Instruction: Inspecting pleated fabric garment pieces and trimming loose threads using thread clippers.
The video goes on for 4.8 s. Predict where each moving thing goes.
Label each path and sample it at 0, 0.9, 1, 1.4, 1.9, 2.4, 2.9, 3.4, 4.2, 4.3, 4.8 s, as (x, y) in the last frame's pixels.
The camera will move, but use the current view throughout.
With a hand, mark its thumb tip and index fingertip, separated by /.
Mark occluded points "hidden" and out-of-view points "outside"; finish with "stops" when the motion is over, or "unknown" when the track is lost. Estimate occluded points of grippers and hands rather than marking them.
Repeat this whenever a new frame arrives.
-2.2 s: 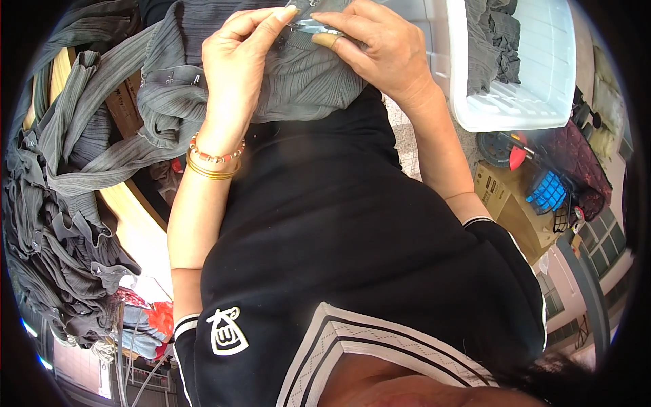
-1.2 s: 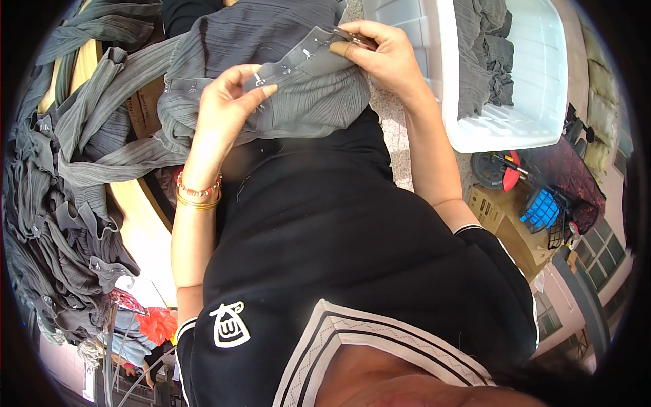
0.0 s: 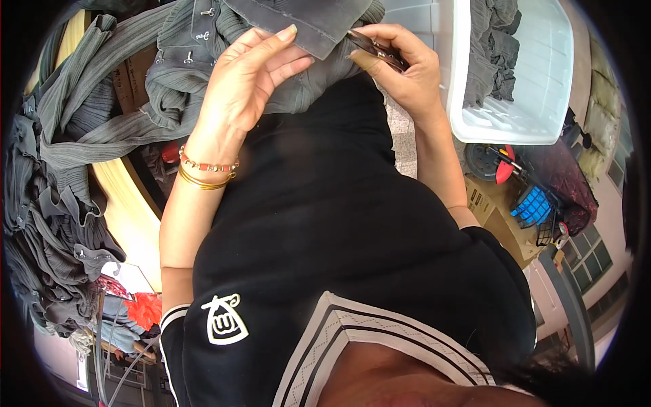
metal thread clippers: (377, 50) (363, 17) (361, 17) (381, 17) (405, 92) (438, 117) (382, 60) (276, 19) (249, 42) (252, 41) (257, 38)
grey pleated garment with hooks: (275, 36) (259, 36) (260, 35) (256, 33) (278, 45) (276, 43) (242, 48) (240, 67) (228, 60) (229, 60) (234, 69)
left hand: (282, 31)/(289, 34) (313, 54)/(321, 46) (305, 48)/(317, 44) (299, 38)/(316, 40) (249, 13)/(278, 9) (163, 28)/(198, 4) (139, 51)/(164, 25) (184, 63)/(207, 36) (163, 62)/(197, 33) (165, 60)/(199, 31) (185, 88)/(221, 63)
right hand: (354, 58)/(354, 39) (346, 30)/(339, 25) (345, 28)/(338, 24) (363, 36)/(354, 34) (375, 121)/(378, 109) (413, 150)/(412, 133) (356, 85)/(338, 68) (238, 45)/(231, 22) (244, 54)/(223, 17) (246, 52)/(224, 16) (249, 71)/(238, 43)

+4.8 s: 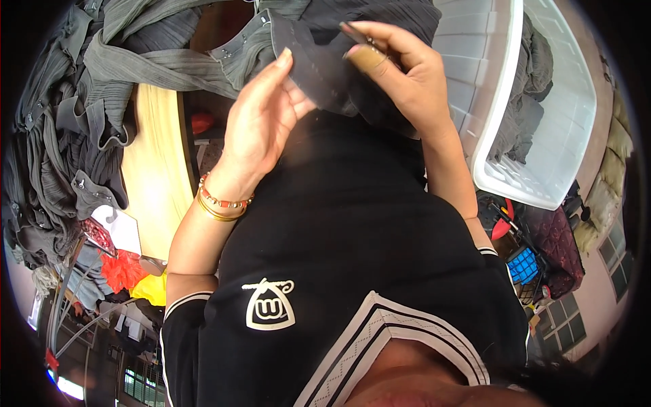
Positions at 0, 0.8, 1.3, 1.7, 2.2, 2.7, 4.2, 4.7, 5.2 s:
metal thread clippers: (363, 39) (360, 149) (383, 151) (417, 87) (314, 45) (472, 84) (592, 174) (514, 61) hidden
grey pleated garment with hooks: (331, 56) (339, 65) (333, 57) (334, 49) (360, 19) (397, 46) (480, 88) hidden hidden
left hand: (280, 52)/(318, 46) (249, 43)/(270, 31) (211, 32)/(232, 0) (218, 73)/(247, 20) (303, 179)/(337, 171) (397, 142)/(428, 94) (526, 123)/(521, 79) unknown
right hand: (346, 63)/(344, 35) (347, 172)/(352, 152) (372, 179)/(376, 164) (376, 117)/(369, 110) (295, 61)/(293, 52) (460, 78)/(450, 77) (590, 160)/(583, 103) (504, 49)/(481, 31) outside

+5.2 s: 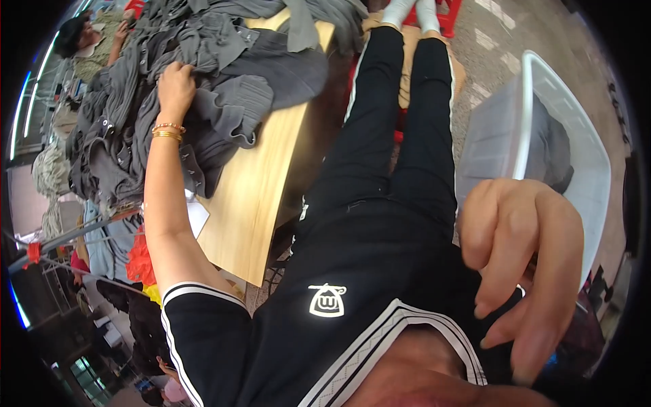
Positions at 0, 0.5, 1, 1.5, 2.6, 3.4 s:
grey pleated garment with hooks: (203, 59) (191, 54) (191, 56) (201, 42) (281, 114) (446, 118)
left hand: (188, 75)/(192, 66) (163, 59)/(148, 58) (155, 53)/(151, 56) outside (358, 192)/(353, 188) (368, 107)/(373, 97)
right hand: (499, 345)/(495, 347) (505, 345)/(502, 349) (469, 349)/(471, 357) (468, 373)/(469, 380) (287, 79)/(288, 63) (577, 115)/(567, 81)

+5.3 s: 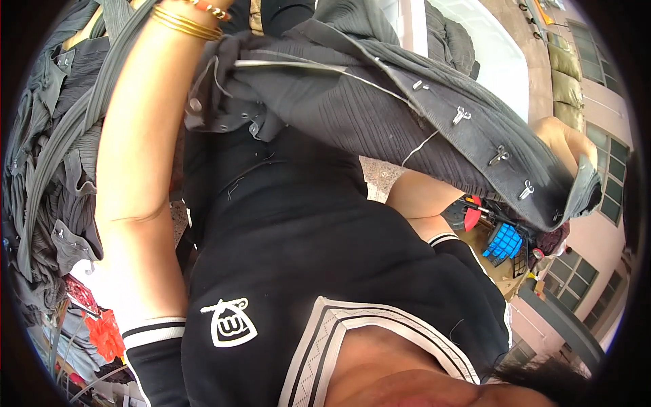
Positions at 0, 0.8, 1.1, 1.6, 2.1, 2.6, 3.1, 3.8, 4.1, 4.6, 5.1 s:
metal thread clippers: hidden hidden hidden hidden (346, 74) (337, 85) (332, 80) (314, 86) (314, 88) (313, 85) (312, 77)
grey pleated garment with hooks: (376, 107) (397, 109) (334, 59) (287, 86) (266, 90) (247, 87) (236, 91) (235, 93) (232, 93) (233, 92) (250, 93)
right hand: (571, 189)/(584, 201) (549, 127)/(550, 107) (510, 77)/(499, 52) (434, 62)/(427, 60) (339, 76)/(342, 74) (318, 87)/(322, 68) (319, 84)/(320, 67) (311, 92)/(307, 73) (311, 94)/(304, 75) (308, 90)/(304, 72) (301, 86)/(303, 67)

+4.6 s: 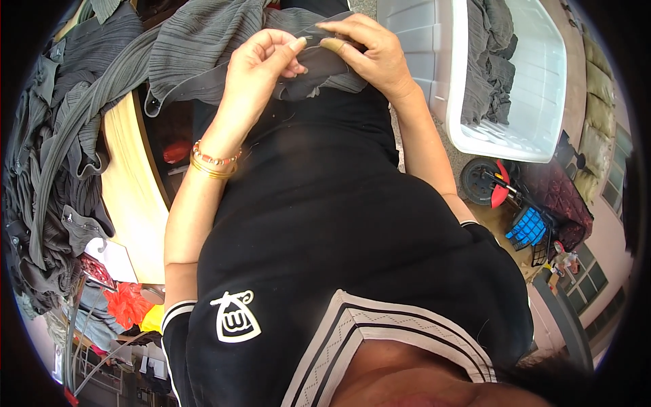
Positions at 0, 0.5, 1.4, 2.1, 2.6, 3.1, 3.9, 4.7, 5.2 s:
metal thread clippers: (334, 38) (333, 30) (530, 50) (372, 49) (309, 76) (310, 66) (262, 23) (293, 21) (293, 29)
grey pleated garment with hooks: (239, 51) (260, 50) (281, 18) (242, 55) (278, 41) (284, 45) (227, 19) (257, 37) (265, 49)
left hand: (299, 44)/(300, 47) (262, 87)/(258, 69) outside (57, 94)/(52, 85) outside (256, 79)/(246, 70) (150, 20)/(161, 10) (211, 28)/(209, 14) (232, 36)/(232, 25)
right hand: (328, 44)/(322, 24) (319, 39)/(321, 19) (516, 37)/(514, 33) (361, 63)/(350, 42) (301, 92)/(294, 70) (295, 78)/(283, 64) (240, 44)/(229, 15) (284, 30)/(268, 10) (282, 39)/(268, 20)

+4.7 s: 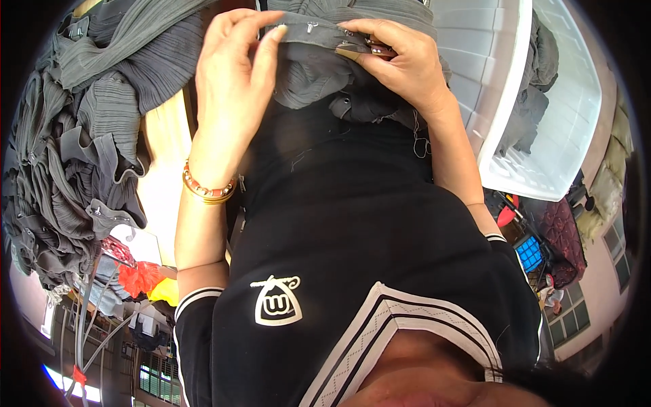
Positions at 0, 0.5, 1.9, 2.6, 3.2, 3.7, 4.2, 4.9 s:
metal thread clippers: (369, 45) (368, 55) (332, 30) (369, 36) (400, 43) (392, 43) (377, 49) (385, 46)
grey pleated garment with hooks: (331, 56) (334, 67) (332, 65) (352, 70) (360, 74) (348, 74) stops
left hand: (282, 35)/(280, 16) (299, 44)/(300, 30) (296, 32)/(289, 27) (300, 31)/(303, 17) (324, 43)/(327, 30) (306, 35)/(298, 30) (319, 55)/(309, 47) (295, 37)/(287, 34)
right hand: (356, 51)/(346, 26) (353, 61)/(344, 38) (339, 37)/(335, 17) (384, 31)/(380, 7) (386, 47)/(387, 21) (374, 52)/(372, 28) (369, 58)/(370, 31) (373, 55)/(373, 26)

